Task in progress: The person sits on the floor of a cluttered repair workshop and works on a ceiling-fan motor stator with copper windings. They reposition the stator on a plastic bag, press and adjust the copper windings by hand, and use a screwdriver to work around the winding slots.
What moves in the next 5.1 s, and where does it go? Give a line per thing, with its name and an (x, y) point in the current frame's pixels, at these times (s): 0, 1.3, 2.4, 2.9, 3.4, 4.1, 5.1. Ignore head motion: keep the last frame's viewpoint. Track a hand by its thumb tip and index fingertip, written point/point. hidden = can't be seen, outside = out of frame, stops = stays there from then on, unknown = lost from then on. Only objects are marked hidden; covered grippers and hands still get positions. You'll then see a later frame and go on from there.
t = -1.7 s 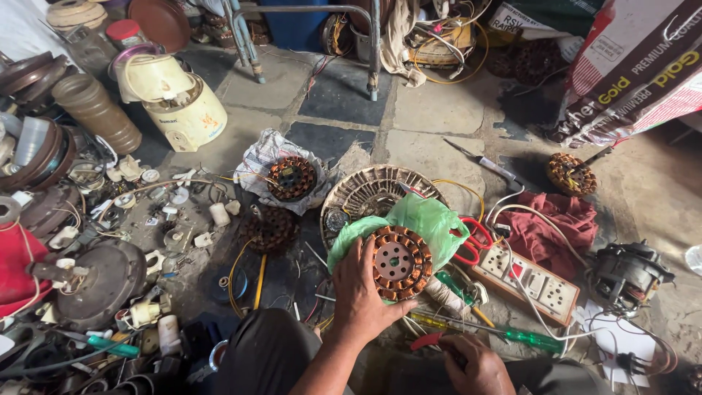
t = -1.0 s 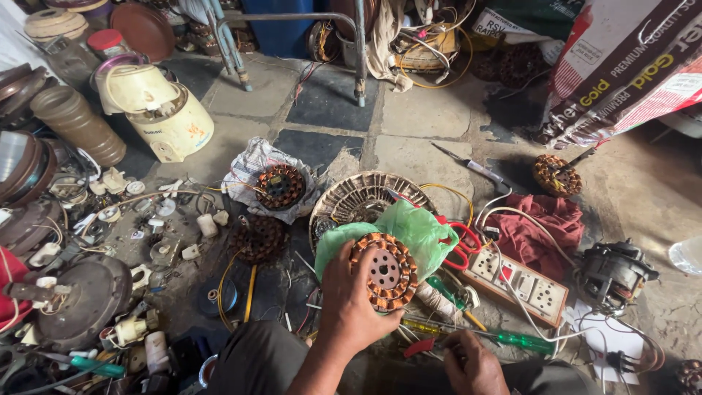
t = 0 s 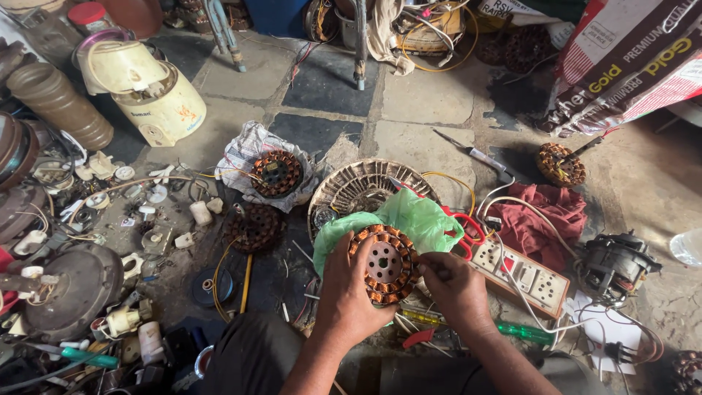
copper-wound fan stator with perforated centre: (383, 263) (393, 263) (399, 262) stops
left hand: (397, 305)/(369, 233) (407, 303)/(393, 233) (410, 304)/(403, 237) stops
right hand: (423, 268)/(422, 259) (423, 283)/(429, 273) (436, 285)/(430, 284) (483, 283)/(475, 284) (454, 291)/(451, 293) (468, 282)/(470, 272) (438, 256)/(438, 248)

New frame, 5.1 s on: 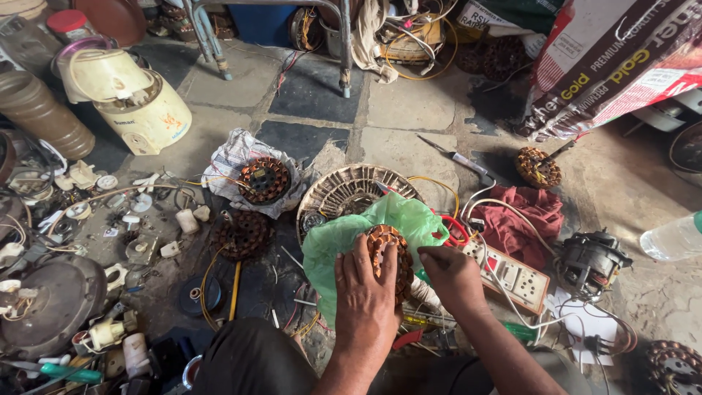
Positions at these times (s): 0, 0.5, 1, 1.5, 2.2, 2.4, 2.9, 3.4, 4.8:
copper-wound fan stator with perforated centre: (386, 263) (386, 263) (372, 266) stops
left hand: (388, 300)/(387, 237) (390, 295)/(389, 238) (389, 305)/(352, 238) (388, 305)/(350, 241) (391, 303)/(353, 242) (389, 272)/(372, 241) (378, 248)/(372, 245) (400, 306)/(349, 239) (393, 290)/(359, 248)
right hand: (424, 258)/(424, 250) (413, 260)/(415, 251) (431, 267)/(428, 260) (412, 265)/(411, 256) (455, 243)/(450, 246) (482, 291)/(480, 290) (474, 317)/(472, 314) (411, 246)/(410, 235) (486, 280)/(491, 274)

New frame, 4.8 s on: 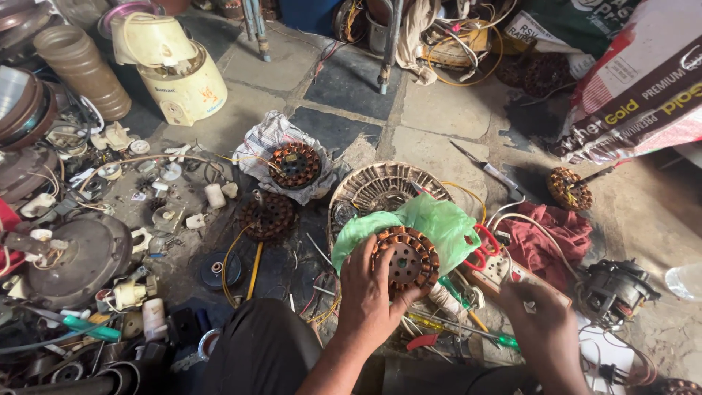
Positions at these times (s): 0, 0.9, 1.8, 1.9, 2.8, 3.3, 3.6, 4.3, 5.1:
left hand: (416, 292)/(388, 246) (402, 260)/(398, 252) (417, 287)/(399, 261) (427, 291)/(409, 257) (430, 292)/(418, 260) (430, 292)/(418, 262) (431, 292)/(419, 261) (444, 302)/(436, 269) (435, 305)/(429, 277)
right hand: (507, 295)/(513, 289) (490, 342)/(495, 334) (451, 258)/(453, 250) (435, 254)/(436, 243) (428, 258)/(429, 251) (430, 267)/(428, 257) (434, 253)/(437, 247) (462, 256)/(463, 246) (439, 240)/(436, 232)

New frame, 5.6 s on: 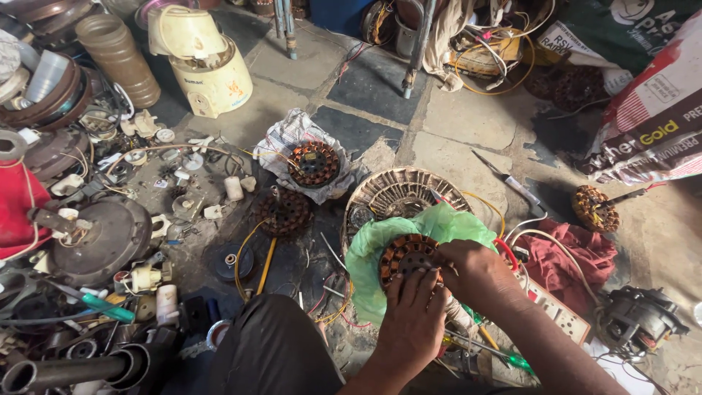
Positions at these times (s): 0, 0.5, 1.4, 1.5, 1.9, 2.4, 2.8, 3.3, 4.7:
copper-wound fan stator with perforated centre: (415, 269) (417, 269) (414, 268) (413, 269) (403, 266) (400, 266) (403, 268) (406, 270) (408, 272)
left hand: (440, 315)/(442, 288) (440, 317)/(444, 287) (435, 309)/(432, 284) (420, 294)/(421, 274) (442, 281)/(440, 274) (440, 272)/(434, 270) (428, 261)/(425, 260) (443, 308)/(443, 298) (442, 311)/(441, 300)
right hand: (441, 271)/(438, 259) (475, 254)/(469, 236) (539, 291)/(545, 285) (548, 342)/(557, 338) (520, 376)/(527, 369) (514, 376)/(521, 367) (515, 377)/(521, 368) (473, 326)/(464, 323) (447, 311)/(445, 303)

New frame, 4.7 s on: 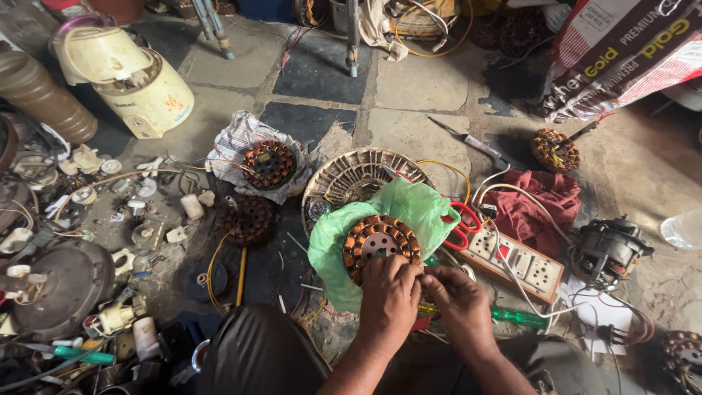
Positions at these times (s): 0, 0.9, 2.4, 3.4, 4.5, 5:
copper-wound fan stator with perforated centre: (381, 250) (380, 251) (389, 252) (407, 302) (379, 330) (373, 326)
yellow-handled screwdriver: (426, 308) (426, 308) (426, 308) (476, 310) (486, 326) (546, 345)
left hand: (419, 281)/(416, 271) (338, 262)/(336, 245) (410, 287)/(384, 233) (392, 297)/(392, 269) (375, 339)/(371, 298) (347, 318)/(349, 280)
right hand: (427, 280)/(425, 272) (462, 323)/(462, 309) (443, 322)/(440, 298) (459, 314)/(453, 317) (437, 326)/(438, 310) (567, 310)/(531, 321)

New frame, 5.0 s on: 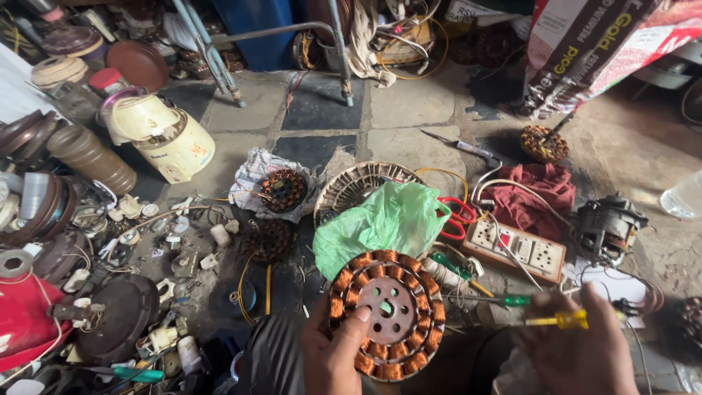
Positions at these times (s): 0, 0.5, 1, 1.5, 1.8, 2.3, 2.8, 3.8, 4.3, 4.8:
yellow-handled screwdriver: (554, 320) (530, 333) (510, 334) (509, 336) (507, 341) (508, 359) (518, 346) (495, 370) (495, 367) (496, 362)
left hand: (360, 308)/(360, 277) (367, 307)/(364, 272) (364, 313)/(362, 276) (351, 309)/(356, 274) (354, 314)/(354, 277) (343, 310)/(354, 284) (375, 323)/(364, 281) (363, 326)/(359, 282) (382, 328)/(371, 290) (381, 328)/(371, 293)
right hand: (568, 285)/(537, 300) (518, 329)/(504, 311) (493, 335)/(491, 311) (493, 339)/(488, 315) (490, 345)/(489, 322) (493, 365)/(490, 339) (505, 343)/(498, 319) (484, 372)/(476, 347) (475, 360)/(466, 336) (471, 356)/(464, 332)

